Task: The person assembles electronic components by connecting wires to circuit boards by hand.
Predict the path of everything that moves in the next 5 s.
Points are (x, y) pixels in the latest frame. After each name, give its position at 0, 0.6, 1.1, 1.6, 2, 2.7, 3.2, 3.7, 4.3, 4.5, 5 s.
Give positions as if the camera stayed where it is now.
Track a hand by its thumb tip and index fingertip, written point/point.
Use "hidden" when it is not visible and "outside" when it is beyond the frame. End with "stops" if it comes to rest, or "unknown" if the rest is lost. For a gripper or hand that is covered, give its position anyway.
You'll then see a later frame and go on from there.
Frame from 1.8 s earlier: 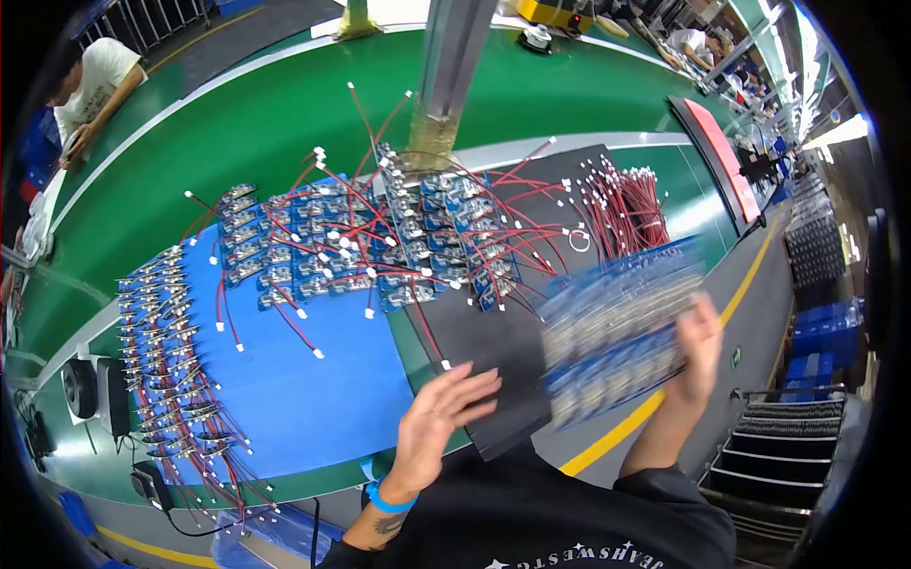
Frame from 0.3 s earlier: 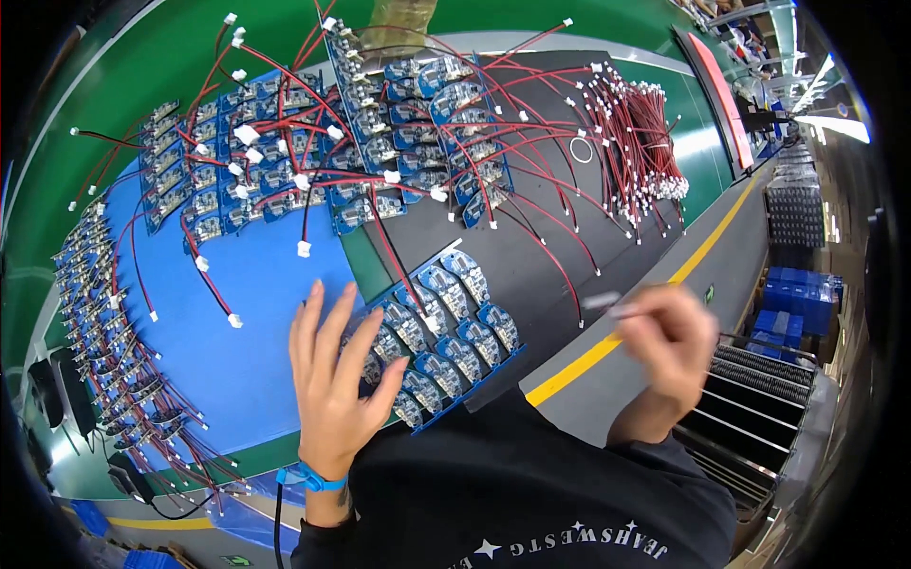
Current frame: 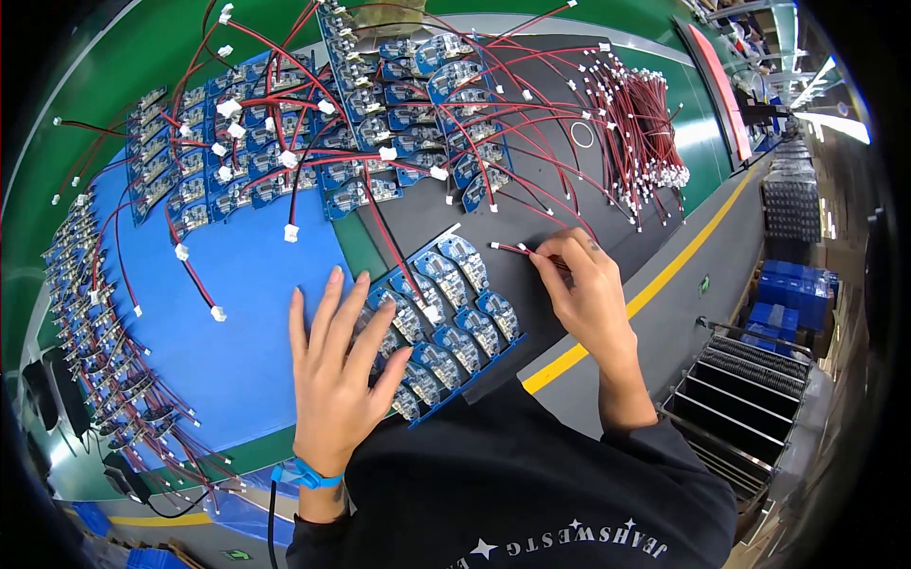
red and black connector wire: (548, 259) (532, 290) (553, 371) (543, 347) (513, 290) (484, 272) (497, 347) stops
red and black connector wire: hidden hidden hidden hidden hidden hidden hidden (561, 259) (521, 270) (501, 269) (492, 275)
left hand: (392, 353)/(386, 311) (419, 376)/(386, 298) (426, 420)/(364, 313) (443, 424)/(375, 326) (435, 384)/(398, 303) (432, 359)/(417, 299) unknown
right hand: (539, 262)/(549, 256) (517, 286)/(515, 274) (545, 373)/(553, 371) (533, 340)/(540, 339) (500, 283)/(502, 273) (485, 260)/(498, 252) (522, 238)/(529, 248) (529, 259)/(539, 251) (492, 280)/(496, 267) (481, 278)/(483, 268) (477, 277)/(478, 269)

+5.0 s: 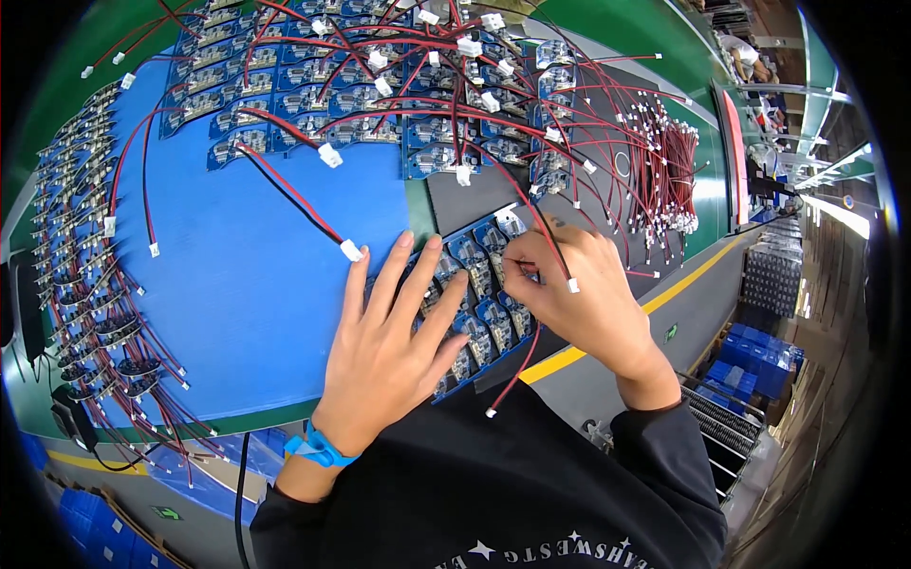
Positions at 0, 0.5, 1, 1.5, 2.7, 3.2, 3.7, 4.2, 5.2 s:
red and black connector wire: (548, 270) (605, 272) (609, 260) stops
small bunch of red wires: hidden hidden (654, 190) (656, 192) (612, 245) stops
red and black connector wire: hidden hidden hidden hidden (689, 215) (542, 351) (492, 366) (518, 288) (538, 359)
left hand: (457, 340)/(459, 280) (440, 336)/(438, 289) (437, 337)/(442, 284) (446, 334)/(445, 279) (437, 336)/(437, 292) (466, 371)/(462, 343) (465, 368)/(463, 355) (445, 345)/(442, 300) (448, 347)/(446, 294)
right hand: (518, 271)/(523, 263) (519, 276)/(528, 260) (628, 175)/(646, 163) (637, 177)/(651, 177) (683, 229)/(679, 211) (580, 370)/(576, 351) (524, 383)/(519, 363) (498, 284)/(503, 277) (536, 257)/(540, 244)

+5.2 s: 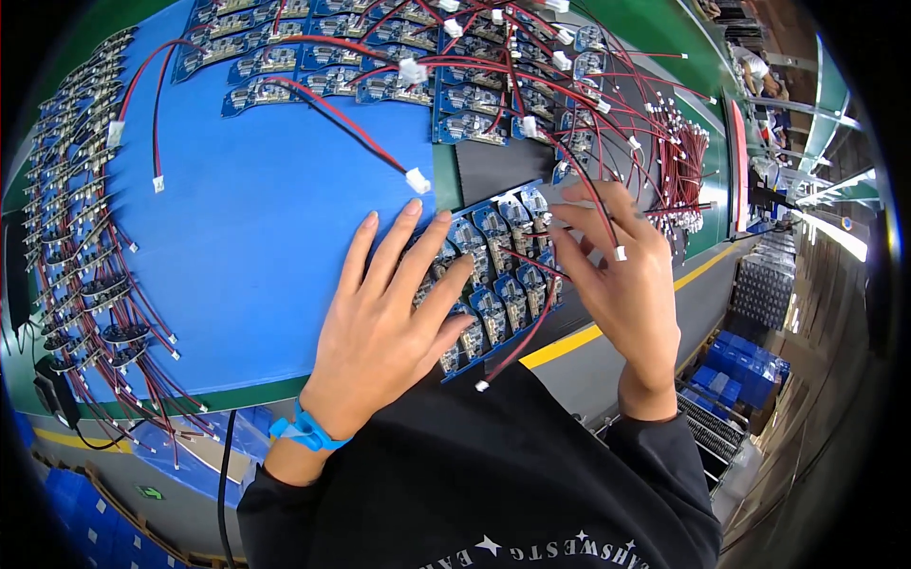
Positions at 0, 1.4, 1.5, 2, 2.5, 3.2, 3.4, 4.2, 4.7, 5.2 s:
red and black connector wire: hidden (642, 211) (659, 210) (614, 334) (513, 280) (516, 283) (519, 280) (528, 343) stops
red and black connector wire: hidden hidden hidden hidden hidden hidden hidden hidden (626, 227) (650, 227)
left hand: (459, 323)/(462, 266) (444, 319)/(449, 269) (443, 319)/(446, 269) (449, 315)/(451, 270) (457, 318)/(449, 283) (458, 314)/(451, 279) (460, 317)/(455, 281) (441, 314)/(439, 277) (436, 312)/(438, 282) unknown
right hand: (556, 234)/(560, 221) (632, 205)/(634, 204) (650, 201)/(651, 199) (590, 328)/(609, 306) (489, 272)/(501, 267) (487, 264)/(504, 265) (487, 265)/(502, 264) (630, 277)/(639, 268) (616, 212)/(621, 213) (640, 212)/(640, 213)

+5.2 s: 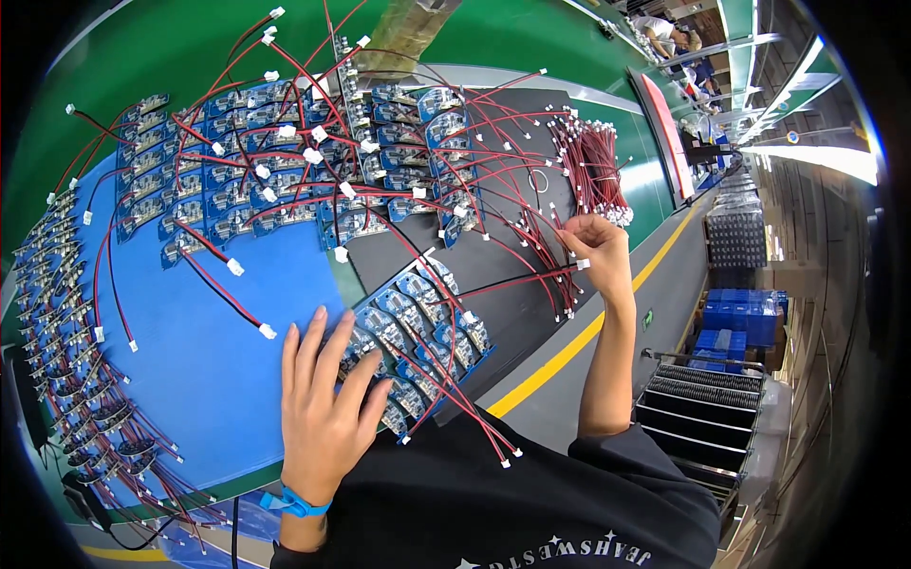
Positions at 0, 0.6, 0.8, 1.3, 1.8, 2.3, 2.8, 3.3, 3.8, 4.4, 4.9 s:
red and black connector wire: (572, 242) (632, 242) (645, 280) (427, 371) (405, 368) (420, 411) (427, 427) stops
red and black connector wire: hidden hidden hidden hidden hidden hidden (558, 238) (554, 236) (595, 253) (397, 389) (386, 438)
right hand: (561, 230)/(562, 230) (614, 228)/(618, 218) (609, 261)/(619, 243) (408, 360)/(404, 355) (396, 355)/(398, 348) (388, 367)/(398, 355) (544, 220)/(547, 224) (540, 224)/(545, 222) (588, 212)/(587, 211) (391, 376)/(392, 371) (372, 367)/(381, 365)

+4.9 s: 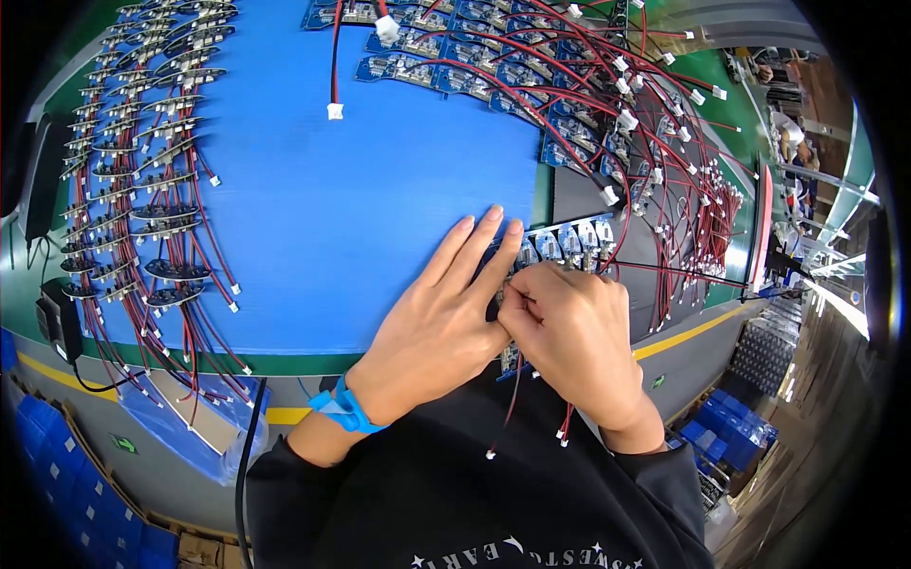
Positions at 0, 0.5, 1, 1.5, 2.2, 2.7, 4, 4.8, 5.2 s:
red and black connector wire: (518, 370) (547, 391) stops
red and black connector wire: hidden hidden (677, 262) (700, 273) (689, 329) (637, 332) (611, 390) stops
red and black connector wire: hidden hidden hidden hidden hidden hidden (688, 273) (608, 349) (602, 342)
right hand: (519, 294)/(528, 296) (606, 330)/(613, 314) (661, 237)/(665, 238) (691, 244)/(689, 242) (646, 319)/(658, 308) (603, 326)/(608, 324) (680, 252)/(681, 251) (595, 339)/(598, 334) (589, 331)/(596, 330)

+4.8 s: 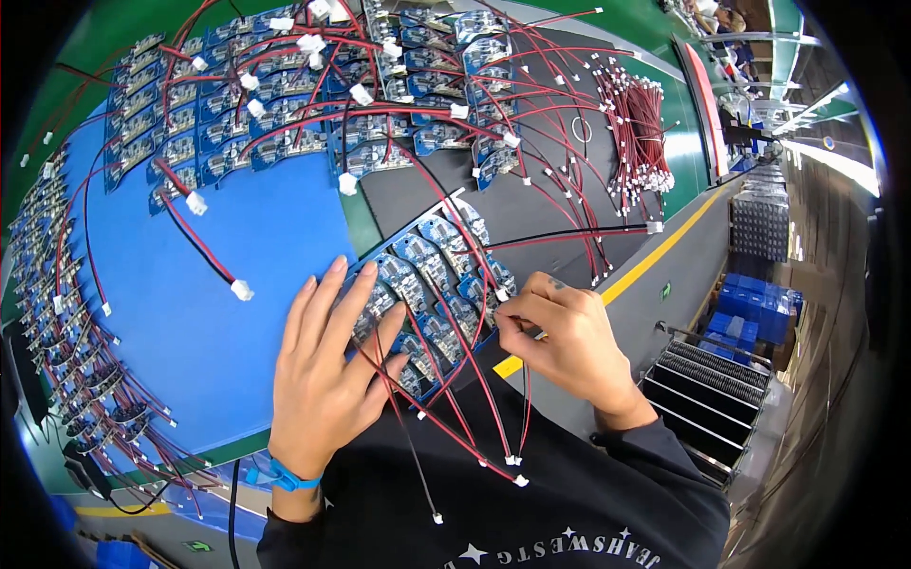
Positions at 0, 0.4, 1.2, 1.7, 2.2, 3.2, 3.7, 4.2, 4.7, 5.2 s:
red and black connector wire: (530, 330) (520, 325) (513, 335) (513, 330) (509, 330) (551, 325) (564, 342) (582, 350) (627, 338) (583, 259)
right hand: (511, 323)/(511, 318) (502, 317)/(508, 314) (499, 324)/(505, 320) (499, 324)/(505, 314) (504, 329)/(517, 321) (516, 329)/(516, 322) (521, 351)/(518, 334) (536, 356)/(528, 334) (624, 308)/(574, 306) (690, 114)/(650, 46)

